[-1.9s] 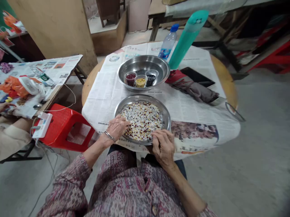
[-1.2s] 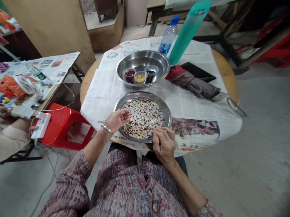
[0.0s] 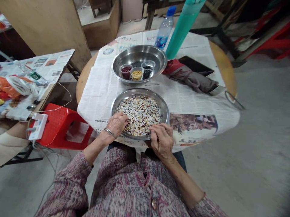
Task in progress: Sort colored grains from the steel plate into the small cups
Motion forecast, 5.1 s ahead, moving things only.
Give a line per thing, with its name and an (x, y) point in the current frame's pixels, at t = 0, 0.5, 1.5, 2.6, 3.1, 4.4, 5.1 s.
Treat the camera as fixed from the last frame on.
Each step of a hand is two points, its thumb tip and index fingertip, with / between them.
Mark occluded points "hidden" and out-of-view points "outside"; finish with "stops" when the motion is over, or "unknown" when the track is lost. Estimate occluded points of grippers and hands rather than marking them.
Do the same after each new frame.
left hand: (126, 122)/(127, 122) (126, 122)/(127, 123) (124, 122)/(126, 121) (126, 120)/(127, 120) (128, 124)/(129, 125) (134, 114)/(136, 116) (133, 122)/(138, 114)

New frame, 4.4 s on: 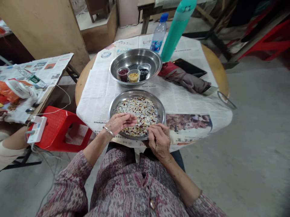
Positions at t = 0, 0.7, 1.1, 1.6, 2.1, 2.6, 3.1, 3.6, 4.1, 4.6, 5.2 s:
left hand: (131, 115)/(134, 117) (131, 122)/(135, 115) (130, 120)/(133, 114) (128, 116)/(129, 113) (128, 116)/(129, 112) (124, 116)/(123, 110) (126, 117)/(131, 111) (129, 114)/(131, 114) (131, 123)/(135, 122) (133, 123)/(138, 123) (132, 123)/(134, 124)

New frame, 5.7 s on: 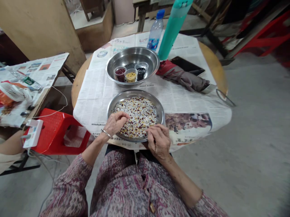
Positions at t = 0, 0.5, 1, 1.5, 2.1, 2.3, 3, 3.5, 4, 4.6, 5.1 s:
left hand: (125, 118)/(129, 119) (130, 123)/(132, 123) (130, 123)/(131, 124) (128, 118)/(128, 120) (126, 124)/(128, 121) (127, 123)/(128, 122) (127, 123)/(128, 124) (126, 114)/(128, 115) (127, 123)/(129, 123) (128, 124)/(129, 125) (129, 116)/(128, 116)

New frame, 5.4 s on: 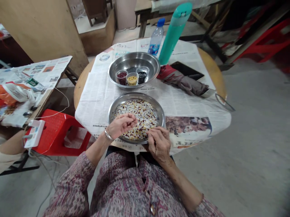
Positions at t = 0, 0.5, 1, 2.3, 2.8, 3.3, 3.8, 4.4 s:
left hand: (133, 118)/(135, 121) (137, 128)/(139, 128) (136, 129)/(138, 129) (134, 126)/(135, 125) (131, 119)/(133, 121) (134, 127)/(138, 125) (135, 126)/(137, 126) (138, 120)/(140, 122)

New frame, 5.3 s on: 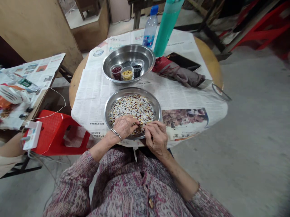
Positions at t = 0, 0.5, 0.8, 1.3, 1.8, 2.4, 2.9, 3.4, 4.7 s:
left hand: (137, 126)/(138, 125) (132, 116)/(135, 118) (138, 125)/(138, 125) (138, 125)/(139, 126) (133, 116)/(133, 118) (137, 128)/(138, 128) (132, 120)/(137, 121) (138, 123)/(140, 123) (139, 117)/(141, 116)

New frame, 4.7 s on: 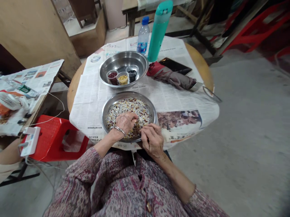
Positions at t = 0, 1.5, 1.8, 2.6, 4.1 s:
handful of red beans: hidden hidden (124, 121) (111, 94) hidden
left hand: (136, 120)/(137, 120) (134, 119)/(134, 120) (132, 115)/(130, 117) (110, 85)/(112, 89) (116, 71)/(120, 69)

